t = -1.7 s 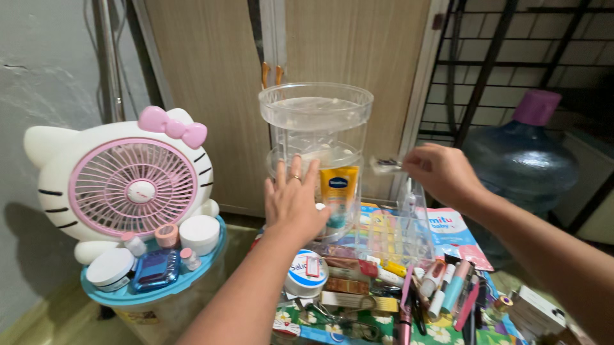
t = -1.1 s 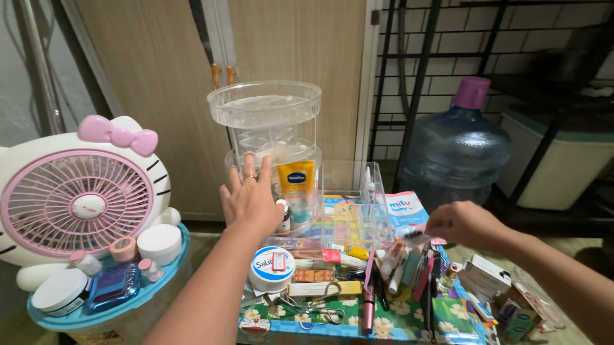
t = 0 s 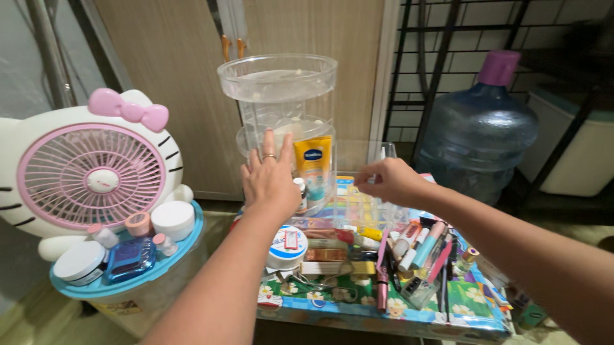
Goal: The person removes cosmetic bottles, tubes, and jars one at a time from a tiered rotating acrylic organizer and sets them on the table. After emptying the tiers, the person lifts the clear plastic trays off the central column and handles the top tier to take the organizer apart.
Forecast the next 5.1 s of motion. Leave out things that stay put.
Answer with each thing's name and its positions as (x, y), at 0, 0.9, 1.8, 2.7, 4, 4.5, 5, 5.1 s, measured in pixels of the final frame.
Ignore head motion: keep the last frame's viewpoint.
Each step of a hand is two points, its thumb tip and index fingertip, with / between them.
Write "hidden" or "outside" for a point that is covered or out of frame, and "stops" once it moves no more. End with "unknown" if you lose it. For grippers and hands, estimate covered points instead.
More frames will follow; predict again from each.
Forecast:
yellow Vaseline tube: (314, 167) (337, 160) (259, 193) (231, 214) (283, 196) (364, 163) (410, 168) (413, 170)
small brown bottle with white cap: (300, 195) (300, 195) (300, 195) (291, 202) (345, 186) (507, 205) (539, 269) (535, 276)
glass bottle with round black cap: hidden hidden (295, 198) (291, 195) (345, 172) (493, 186) (521, 248) (518, 255)
left hand: (295, 184)/(288, 134) (296, 192)/(290, 134) (270, 204)/(257, 204) (244, 228)/(233, 220) (293, 206)/(285, 201) (367, 177)/(359, 171) (407, 182)/(401, 179) (408, 186)/(402, 183)
right hand: (362, 189)/(358, 182) (359, 144)/(360, 138) (322, 175)/(318, 169) (302, 197)/(289, 184) (365, 173)/(353, 154) (509, 192)/(502, 164) (538, 254)/(526, 231) (535, 263)/(523, 240)

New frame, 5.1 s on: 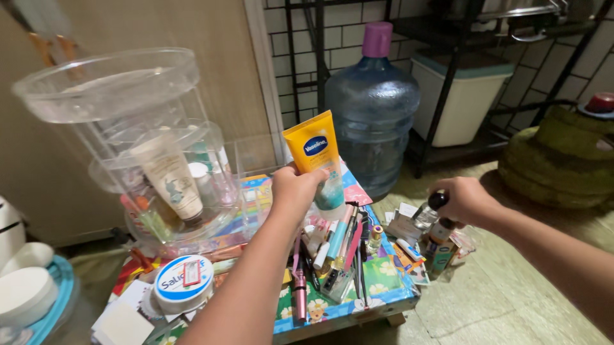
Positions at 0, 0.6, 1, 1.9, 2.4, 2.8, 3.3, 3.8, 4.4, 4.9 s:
yellow Vaseline tube: (319, 161) (326, 186) (320, 194) (265, 193) (271, 192) (277, 195) (276, 186) (273, 176) (235, 166) (257, 180)
small brown bottle with white cap: (441, 230) hidden hidden (322, 190) (311, 161) hidden hidden hidden (292, 173) (294, 180)
glass bottle with round black cap: (429, 211) hidden hidden (226, 178) (230, 175) (237, 176) (234, 173) (233, 163) (181, 157) (208, 167)
pink and blue Mitu baby wipes pack: (353, 188) (353, 188) (353, 188) (353, 188) (353, 188) (353, 188) (345, 184) (348, 136) (266, 232) (268, 226)
left hand: (324, 173)/(319, 170) (327, 187)/(329, 178) (315, 187)/(327, 184) (264, 186)/(266, 185) (273, 187)/(270, 185) (278, 191)/(275, 189) (275, 182)/(275, 181) (275, 170)/(275, 169) (236, 162)/(234, 162) (257, 176)/(255, 175)
right hand: (443, 213)/(431, 194) (345, 176)/(332, 161) (319, 163)/(307, 155) (322, 170)/(321, 164) (320, 144)/(319, 137) (288, 167)/(284, 158) (359, 192)/(370, 170) (377, 151)/(376, 144) (302, 192)/(295, 184) (297, 167)/(294, 163)

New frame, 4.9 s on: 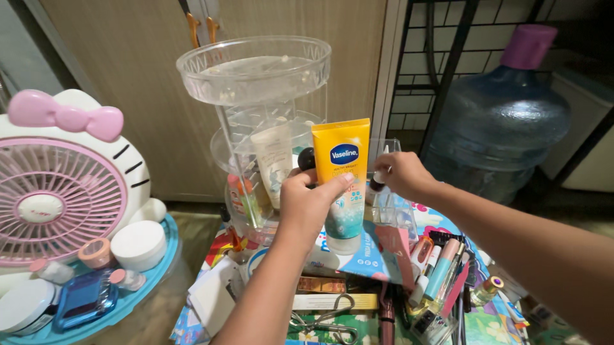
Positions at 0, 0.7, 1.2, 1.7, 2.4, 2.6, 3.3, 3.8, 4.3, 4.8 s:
yellow Vaseline tube: (343, 182) (362, 183) (380, 167) (448, 144) (440, 161) (441, 161) (450, 150) stops
small brown bottle with white cap: (374, 188) (416, 184) stops
glass bottle with round black cap: (307, 161) (326, 167) (342, 152) (379, 140) (376, 184) (378, 185) (435, 184) (434, 191) (433, 197) hidden
left hand: (346, 178)/(342, 176) (362, 184)/(359, 184) (378, 168)/(375, 168) (416, 143)/(413, 139) (385, 208)/(350, 153) (386, 211)/(356, 164) (436, 207)/(412, 148) (378, 219)/(368, 193) (302, 194)/(284, 189) (277, 186)/(262, 177)
right hand: (379, 174)/(376, 169) (423, 168)/(417, 162) (424, 156)/(420, 143) (451, 167)/(430, 149) (440, 178)/(444, 163) (441, 186)/(447, 172) (443, 179)/(432, 167) (433, 192)/(435, 181) (429, 176)/(430, 169) (392, 186)/(390, 181)

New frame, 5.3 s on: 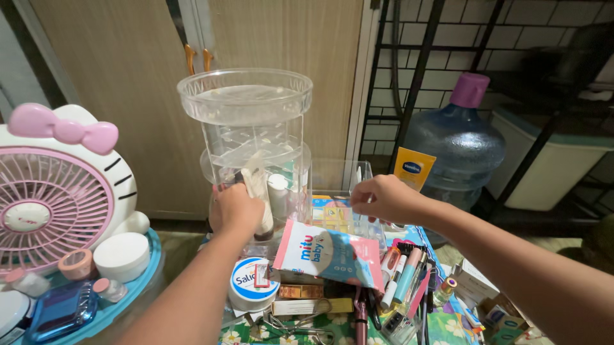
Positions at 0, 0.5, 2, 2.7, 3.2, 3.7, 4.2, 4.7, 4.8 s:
cream-colored cosmetic tube: (257, 199) (257, 188) (448, 174) (416, 157) (421, 148) stops
left hand: (251, 202)/(251, 194) (254, 207)/(252, 203) (368, 204)/(361, 190) (359, 213)/(354, 205) (347, 214)/(343, 207) (295, 227)/(304, 204) (271, 225)/(270, 209) (264, 231)/(266, 208) (264, 229)/(265, 207)
right hand: (355, 209)/(356, 208) (348, 202)/(349, 202) (454, 181)/(446, 183) (422, 168)/(413, 170) (440, 178)/(438, 167) (378, 159)/(370, 153) (300, 203)/(295, 187) (294, 217)/(302, 201) (300, 210)/(308, 198)

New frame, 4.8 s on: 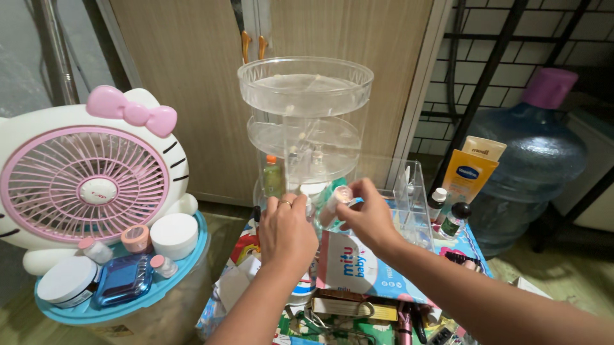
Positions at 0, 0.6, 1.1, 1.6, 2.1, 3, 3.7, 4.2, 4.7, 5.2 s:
beige foundation bottle with rose-gold top: (336, 206) (471, 214) (444, 220) (441, 226) (438, 220) (437, 223) (435, 218) (443, 217) (442, 219) (437, 210)
clear serum bottle with white dropper cap: hidden hidden hidden (279, 205) (345, 211) (380, 222) (380, 231) (381, 227) (386, 232) (402, 229)
left hand: (302, 221)/(304, 199) (300, 213)/(297, 193) (286, 213)/(290, 199) (291, 207)/(279, 188) (352, 203)/(329, 180) (372, 206)/(353, 189) (383, 215)/(364, 197) (383, 213)/(366, 193) (392, 221)/(375, 202) (411, 222)/(394, 193)
right hand: (338, 205)/(347, 193) (470, 201)/(484, 196) (446, 216)/(458, 209) (454, 224)/(460, 224) (430, 235)/(452, 243) (423, 243)/(434, 238) (419, 196)/(431, 186) (443, 226)/(443, 205) (442, 224)/(441, 206) (440, 208)/(435, 192)

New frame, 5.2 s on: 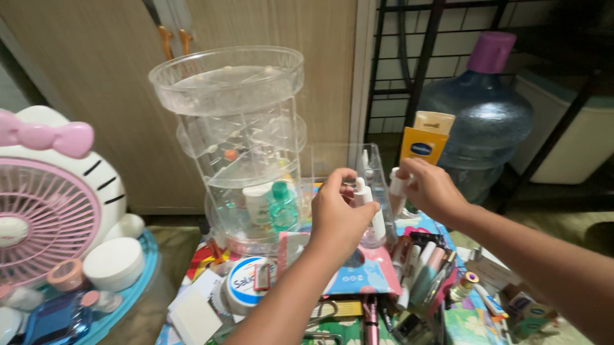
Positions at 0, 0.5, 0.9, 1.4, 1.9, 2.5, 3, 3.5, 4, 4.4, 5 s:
clear serum bottle with white dropper cap: (369, 215) (403, 200) (399, 215) hidden hidden hidden (404, 215) (404, 215) (404, 215) hidden hidden
small green translucent bottle: (283, 208) (283, 208) (283, 208) (290, 196) (287, 205) (403, 210) (474, 200) (429, 210) stops
small white container with green label: (259, 203) (259, 203) (259, 203) (259, 203) (259, 203) (259, 203) (259, 203) (258, 200) (264, 196) (264, 208) (286, 211)
left hand: (376, 207)/(357, 180) (410, 204)/(402, 186) (402, 220)/(400, 197) (299, 204)/(286, 189) (294, 217)/(285, 187) (388, 224)/(379, 171) (369, 221)/(359, 192) (264, 209)/(243, 196) (272, 205)/(261, 181) (267, 208)/(251, 185) (289, 215)/(287, 192)
right hand: (407, 187)/(400, 172) (473, 208)/(472, 192) (465, 213)/(463, 193) (389, 201)/(383, 179) (386, 226)/(371, 205) (378, 210)/(385, 183) (463, 186)/(486, 166) (419, 200)/(440, 190) (427, 176)/(438, 170) (395, 189)/(395, 182) (390, 220)/(389, 210)

